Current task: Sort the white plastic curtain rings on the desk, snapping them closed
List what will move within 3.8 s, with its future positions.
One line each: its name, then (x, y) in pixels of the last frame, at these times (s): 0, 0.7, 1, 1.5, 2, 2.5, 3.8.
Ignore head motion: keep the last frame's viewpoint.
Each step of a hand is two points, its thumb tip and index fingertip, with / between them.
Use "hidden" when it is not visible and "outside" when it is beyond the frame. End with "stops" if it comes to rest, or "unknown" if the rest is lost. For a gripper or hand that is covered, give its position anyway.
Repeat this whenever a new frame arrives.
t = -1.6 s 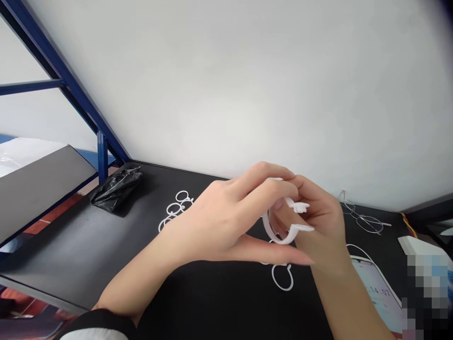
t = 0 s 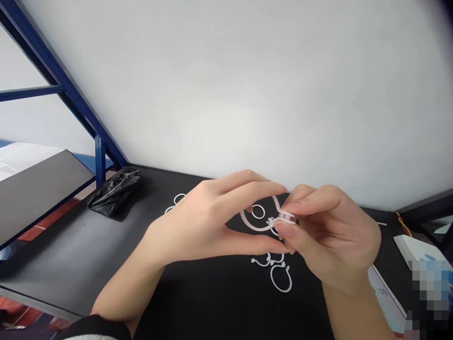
white plastic curtain ring: (260, 210) (259, 202) (257, 204) (254, 227) (244, 222) (241, 229) (239, 210)
left hand: (286, 247)/(293, 204) (264, 225)/(281, 186) (269, 225)/(281, 193) (308, 270)/(276, 218) (285, 239)/(259, 219) (284, 260)/(259, 228) (275, 239)/(253, 213)
right hand: (273, 224)/(286, 220) (272, 222)/(283, 219) (274, 222)/(280, 223) (272, 241)/(286, 231) (275, 241)/(273, 253) (265, 245)/(284, 270) (260, 226)/(259, 221)

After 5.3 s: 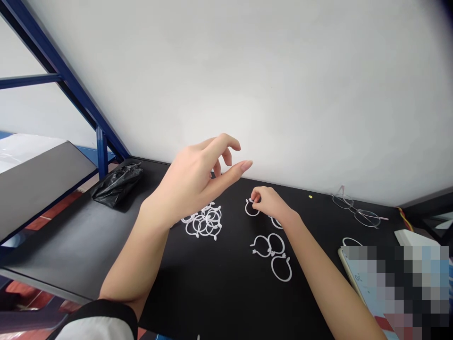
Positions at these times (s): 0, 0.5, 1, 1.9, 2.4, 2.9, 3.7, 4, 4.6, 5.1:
white plastic curtain ring: (253, 208) (258, 202) (250, 236) (244, 278) (265, 221) (264, 206) (257, 208) (256, 214) (258, 215) (258, 220)
left hand: (250, 165)/(241, 156) (275, 228)/(256, 195) (270, 210)/(260, 202) (242, 179)/(244, 173) (283, 247)/(270, 217) (278, 227)/(242, 217) (287, 225)/(265, 209) (299, 242)/(266, 215) (291, 210)/(268, 224) (288, 220)/(268, 231)
right hand: (258, 204)/(253, 201) (261, 194)/(265, 194) (268, 195)/(268, 195) unknown

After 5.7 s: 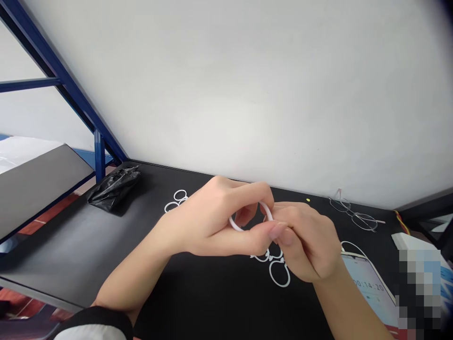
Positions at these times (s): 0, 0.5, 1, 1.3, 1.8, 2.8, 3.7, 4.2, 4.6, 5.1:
white plastic curtain ring: (251, 217) (212, 206) hidden hidden hidden hidden hidden hidden hidden hidden
white plastic curtain ring: (276, 224) (276, 224) (276, 224) (276, 224) (263, 223) (261, 199) hidden (274, 192) (274, 186) (273, 174)
white plastic curtain ring: (278, 222) (278, 222) (278, 222) (278, 222) (264, 225) (252, 206) (259, 195) (259, 190) (255, 191) (255, 190)
left hand: (288, 229)/(267, 223) (234, 157)/(235, 157) (243, 165)/(239, 164) (245, 166)/(241, 166) (249, 173)/(243, 170) (257, 210)/(248, 192) (266, 227)/(261, 206) (255, 201)/(267, 179) (247, 196)/(261, 179) (250, 202)/(262, 195)
right hand: (279, 228)/(272, 245) (226, 204)/(227, 213) (222, 207)/(222, 210) (277, 219)/(272, 212) (271, 220)/(267, 217) (262, 196)/(265, 199) (279, 189)/(278, 202) (281, 184)/(280, 196) (285, 180)/(287, 193) (270, 193)/(274, 188)

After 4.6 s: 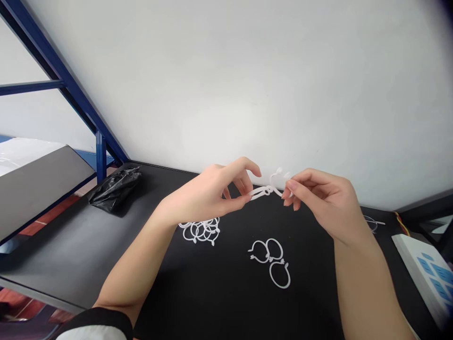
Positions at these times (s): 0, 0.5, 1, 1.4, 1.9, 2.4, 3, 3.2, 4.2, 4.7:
white plastic curtain ring: (277, 188) (277, 177) (273, 201) (259, 215) (257, 201) (266, 183) (259, 197) (260, 200) hidden hidden
white plastic curtain ring: (258, 193) (258, 192) (260, 196) (258, 217) (263, 223) stops
left hand: (248, 198)/(262, 181) (251, 203)/(263, 197) (252, 202)/(257, 198) (248, 194)/(250, 190) (259, 195)/(256, 181) (267, 205)/(269, 183) (258, 207)/(266, 198) (254, 209)/(269, 200) (279, 200)/(267, 204) (277, 201)/(260, 204)
right hand: (286, 181)/(288, 195) (271, 194)/(275, 190) (260, 208)/(268, 210) (265, 221)/(267, 218) (252, 203)/(266, 211) (264, 194)/(252, 202) (260, 198)/(261, 198) (261, 199)/(261, 200) (273, 204)/(277, 222) (274, 205)/(271, 224)

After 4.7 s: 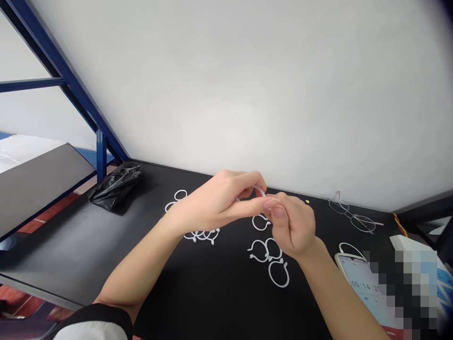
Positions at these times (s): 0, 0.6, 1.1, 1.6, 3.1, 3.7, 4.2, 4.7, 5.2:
white plastic curtain ring: (260, 222) (260, 222) (260, 222) hidden (267, 203) (270, 204) (268, 197) (263, 198) (258, 197)
left hand: (276, 200)/(259, 203) (271, 198)/(253, 199) (265, 180)/(262, 173) (268, 184)/(263, 177) (283, 230)/(268, 196) (285, 228)/(264, 197) (285, 221)/(262, 189) stops
right hand: (273, 204)/(270, 223) (261, 200)/(261, 216) (226, 206)/(231, 219) (233, 206)/(237, 212) (274, 193)/(274, 198) (280, 199)/(277, 197) (284, 210)/(285, 206) (285, 209)/(282, 209) (279, 215)/(283, 229)

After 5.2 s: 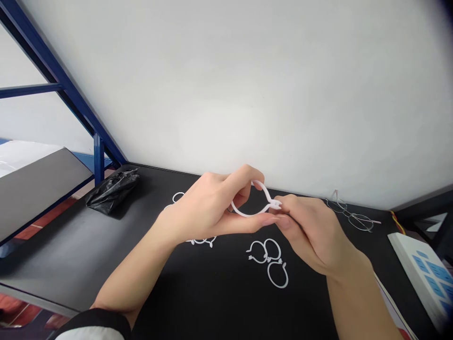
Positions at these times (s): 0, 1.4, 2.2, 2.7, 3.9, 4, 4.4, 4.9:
tangled pair of white curtain rings: (264, 250) (264, 250) (264, 250) (264, 250) (250, 227) (256, 223) (258, 205) (260, 199)
left hand: (278, 219)/(259, 194) (268, 227)/(255, 205) (268, 222)/(254, 188) (247, 179)/(236, 167) (253, 185)/(241, 175) (254, 187)/(242, 177) (255, 210)/(240, 198) (253, 206)/(250, 211)
right hand: (275, 215)/(280, 229) (273, 220)/(277, 235) (266, 205)/(261, 209) (224, 211)/(223, 217) (254, 221)/(254, 225) (256, 216)/(257, 220) (256, 197)/(258, 201) (261, 192)/(262, 194)

